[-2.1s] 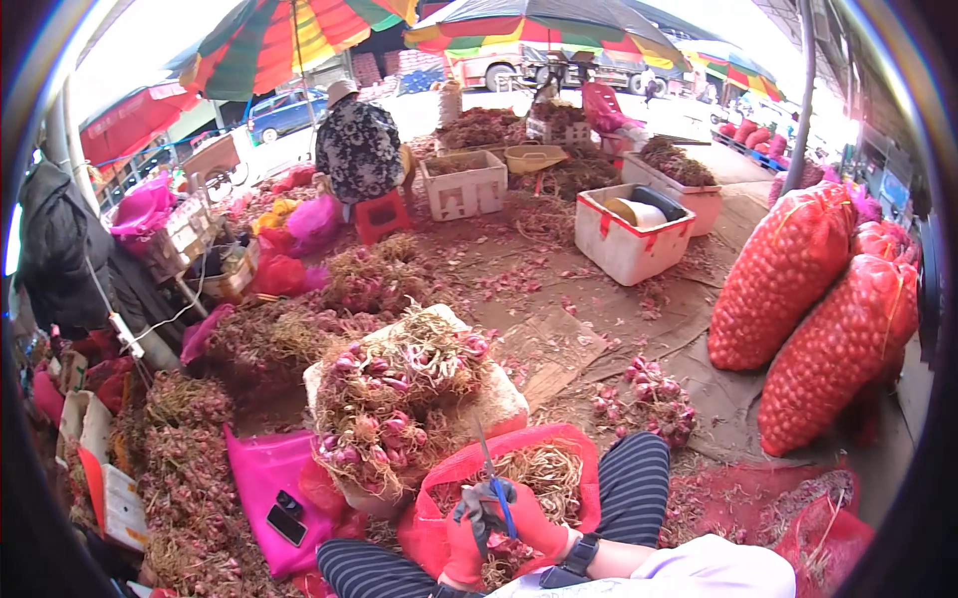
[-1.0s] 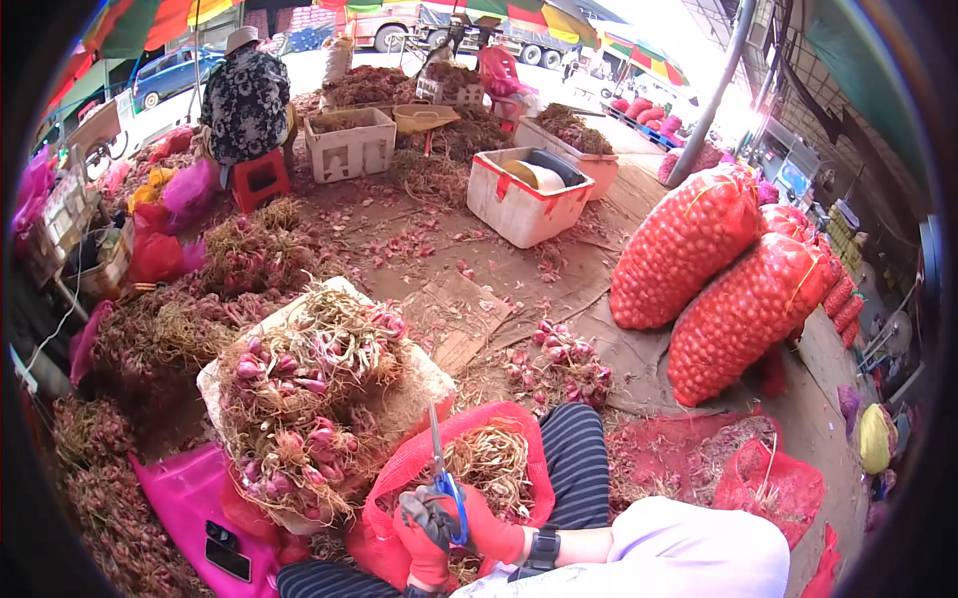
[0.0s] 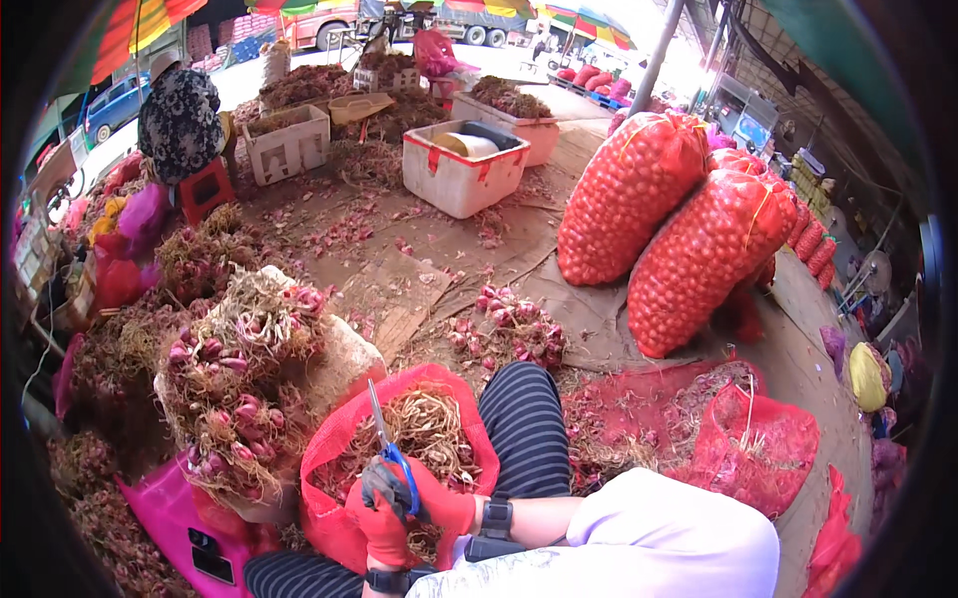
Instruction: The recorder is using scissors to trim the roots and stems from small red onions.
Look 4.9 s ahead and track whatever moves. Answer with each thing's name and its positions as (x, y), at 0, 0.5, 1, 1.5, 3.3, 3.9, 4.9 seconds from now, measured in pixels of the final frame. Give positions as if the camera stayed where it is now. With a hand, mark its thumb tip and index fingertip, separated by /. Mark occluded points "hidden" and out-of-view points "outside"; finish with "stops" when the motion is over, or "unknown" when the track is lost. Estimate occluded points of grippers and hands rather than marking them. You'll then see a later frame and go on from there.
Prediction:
blue-handled scissors: (389, 448) (398, 455) (401, 450) (393, 463) (411, 452) (412, 449) (433, 444)
small red onion: hidden hidden (378, 489) (379, 499) (393, 495) (397, 497) (371, 501)
left hand: (376, 483)/(381, 473) (381, 489)/(383, 485) (354, 489)/(375, 485) (364, 503)/(360, 490) (374, 504)/(395, 494) (408, 512)/(383, 491) (361, 509)/(360, 495)
right hand: (384, 455)/(376, 469) (391, 473)/(376, 477) (393, 488)/(381, 476) (390, 492)/(380, 480) (413, 485)/(396, 484) (416, 480)/(401, 480) (421, 467)/(412, 459)

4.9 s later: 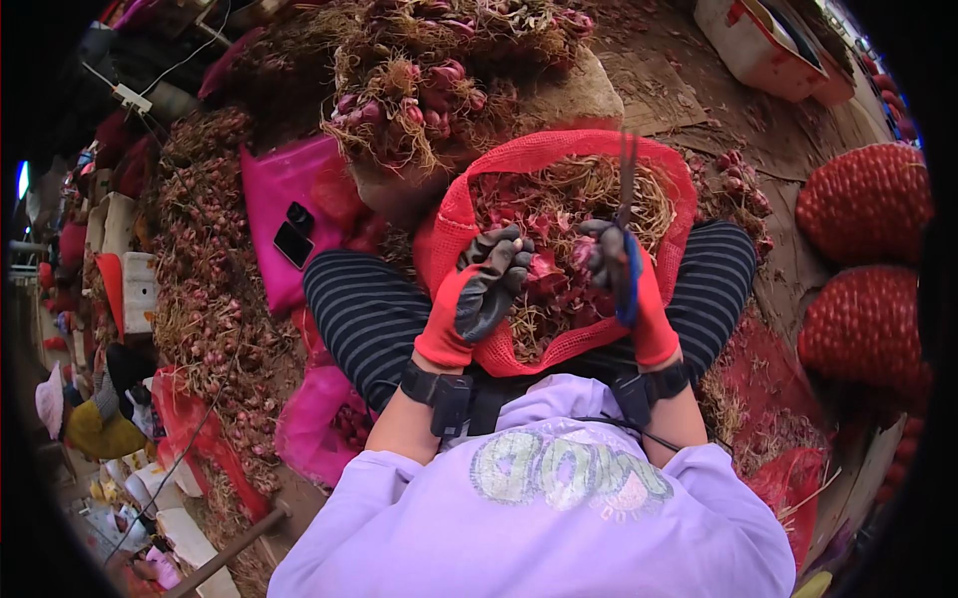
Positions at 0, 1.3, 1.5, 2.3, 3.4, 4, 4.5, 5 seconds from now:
blue-handled scissors: (626, 232) (633, 183) (597, 177) (614, 209) (623, 195) (611, 211) (617, 209) (614, 221)
pink mesh bag of trimmed onions: (323, 425) (323, 425) (337, 438) (320, 447) (314, 384) (282, 384) stops
left hand: (502, 246)/(511, 232) (348, 370)/(349, 351) (314, 423)/(311, 412) (291, 349)/(321, 355) (245, 325)/(261, 317) (297, 345)/(292, 323) (505, 118)/(504, 100) (342, 110)/(338, 103)
right hand: (599, 245)/(590, 232) (616, 206)/(604, 181) (584, 205)/(571, 182) (589, 232)/(579, 205) (604, 212)/(595, 197) (590, 230)/(584, 207) (598, 226)/(596, 210) (602, 233)/(589, 223)

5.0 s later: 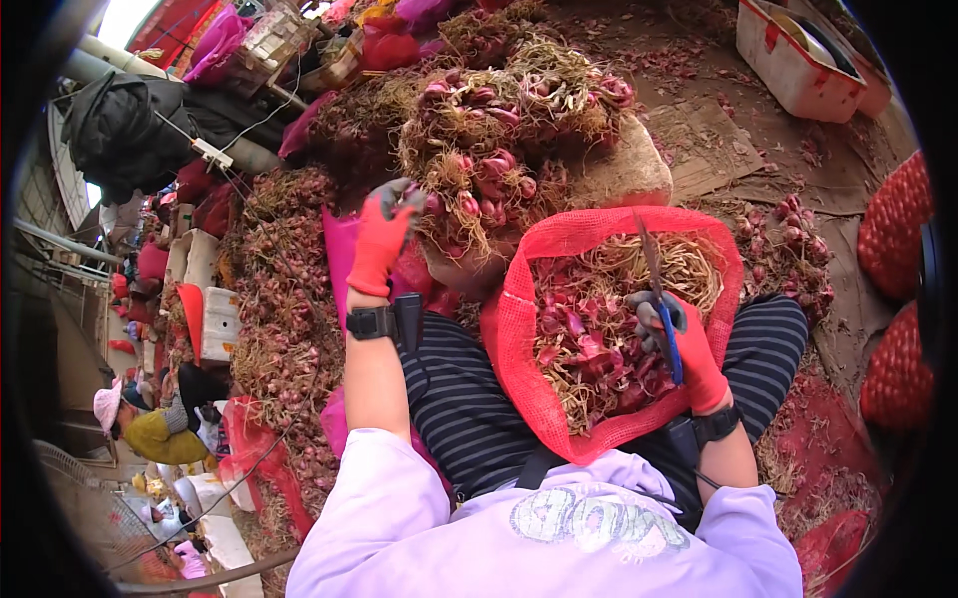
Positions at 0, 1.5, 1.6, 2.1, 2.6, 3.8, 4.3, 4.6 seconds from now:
blue-handled scissors: (659, 299) (492, 222) (472, 214) (477, 214) (518, 252) (654, 291) (636, 308) (650, 298)
small red onion cluster with roots: hidden (452, 199) (439, 200) (415, 188) (419, 231) (605, 325) (587, 319) (584, 317)
left hand: (407, 196)/(404, 187) (466, 207)/(435, 188) (461, 206)/(418, 190) (383, 184)/(411, 185) (400, 227)/(428, 225) (593, 332)/(602, 316) (576, 324)/(589, 306) (568, 316)/(587, 311)
right hand: (645, 313)/(635, 301) (487, 220)/(502, 260) (481, 213)/(492, 254) (472, 212)/(483, 248) (508, 260)/(513, 290) (638, 321)/(627, 317) (613, 336)/(609, 314) (630, 330)/(616, 315)

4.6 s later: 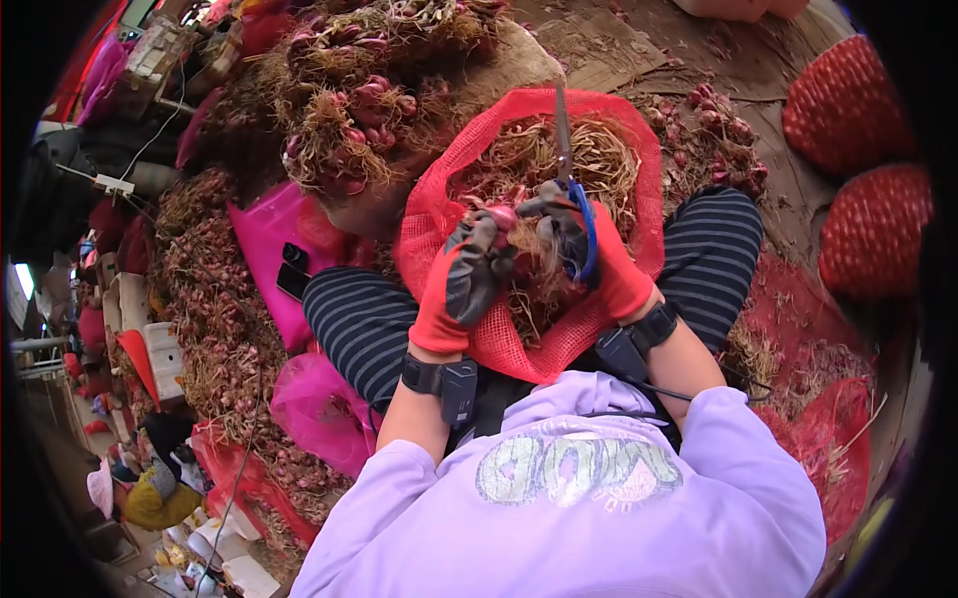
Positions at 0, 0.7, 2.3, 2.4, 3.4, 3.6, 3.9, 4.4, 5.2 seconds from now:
blue-handled scissors: (567, 182) (562, 207) (579, 255) (580, 254) (558, 211) (561, 224) (557, 215) (556, 224) (557, 242)
small red onion cluster with roots: (500, 217) (462, 204) (489, 226) (492, 221) (517, 238) (521, 248) (511, 253) (522, 241) (528, 245)
left hand: (482, 219)/(503, 211) (441, 215)/(448, 194) (484, 245)/(477, 196) (490, 244)/(481, 196) (504, 239)/(514, 228) (496, 236)/(507, 237) (513, 254)/(519, 251) (502, 238)/(517, 226) (503, 240)/(500, 237)
right hand: (554, 219)/(536, 209) (551, 235)/(558, 230) (584, 277)/(600, 253) (581, 275)/(592, 253) (532, 249)/(528, 230) (535, 252)/(535, 242) (533, 247)/(533, 244) (539, 244)/(537, 226) (535, 257)/(529, 223)

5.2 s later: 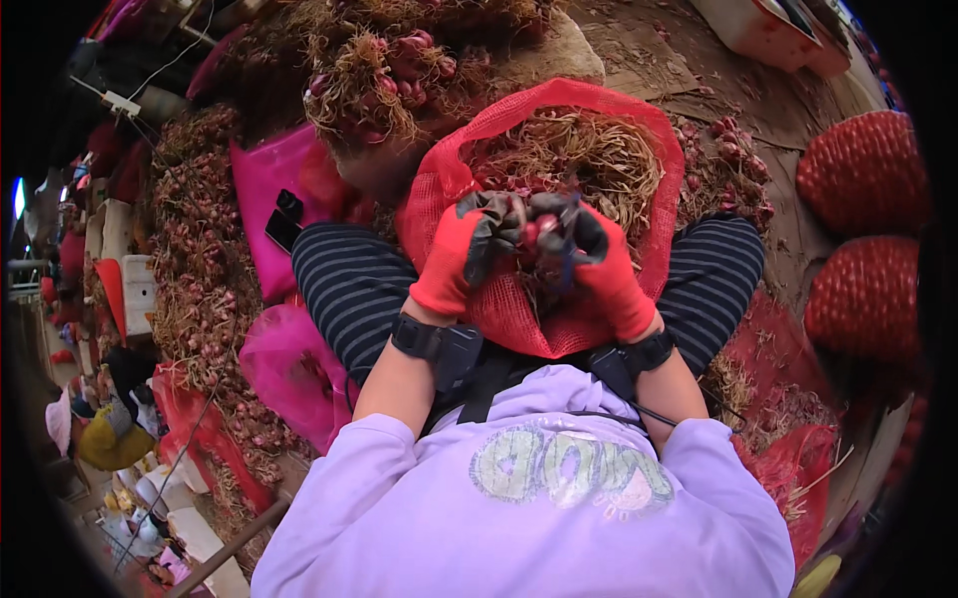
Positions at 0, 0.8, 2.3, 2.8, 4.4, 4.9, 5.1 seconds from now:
blue-handled scissors: (570, 232) (605, 201) (591, 207) (646, 185) (584, 212) (567, 232) (571, 235)
small red onion cluster with roots: (539, 230) (551, 233) (545, 225) (597, 178) (524, 206) (497, 186) (495, 189)
left hand: (513, 221)/(511, 218) (540, 257)/(538, 224) (541, 257)/(540, 217) (548, 270)/(547, 236) (499, 212)/(516, 204) (478, 200)/(488, 191) (498, 206)/(504, 191)
right hand: (546, 243)/(546, 208) (569, 223)/(571, 206) (564, 230)/(567, 211) (626, 196)/(603, 186) (557, 236)/(558, 220) (568, 261)/(590, 228) (571, 258)/(588, 235)

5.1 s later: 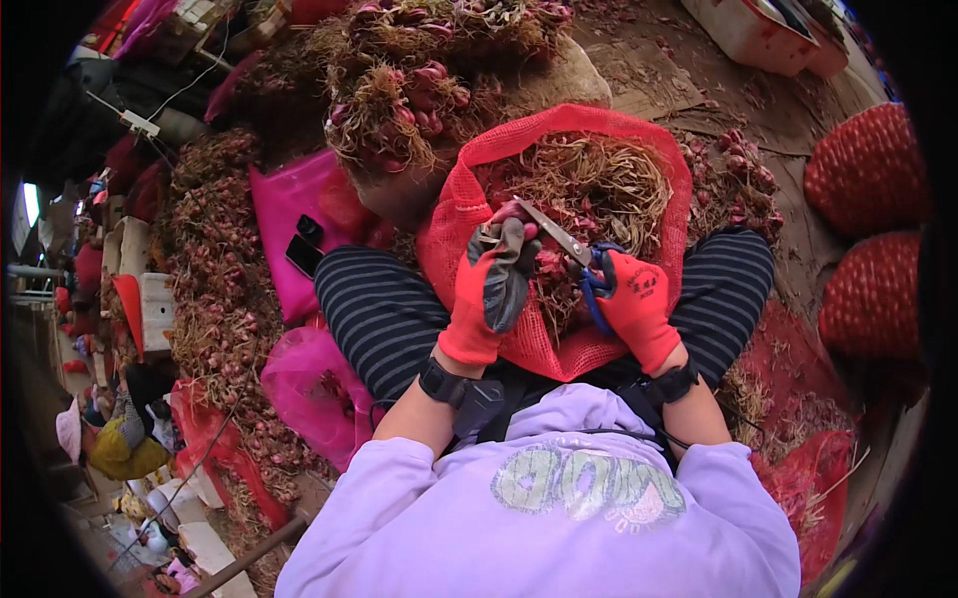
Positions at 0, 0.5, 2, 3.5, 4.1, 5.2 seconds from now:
blue-handled scissors: (584, 257) (592, 195) (416, 163) (589, 178) (588, 224) (586, 215)
small red onion cluster with roots: (509, 215) (291, 374) hidden hidden hidden hidden
small red onion with dry stem: hidden hidden (326, 153) (554, 213) (561, 220) (557, 234)
left hand: (513, 231)/(517, 217) (306, 386)/(291, 369) (332, 156)/(322, 141) (540, 229)/(544, 218) (547, 227)/(553, 215) (540, 253)/(544, 220)
right hand: (584, 279)/(600, 257) (596, 223)/(609, 191) (418, 161)/(438, 211) (566, 218)/(559, 208) (568, 244)/(565, 217) (572, 279)/(570, 240)

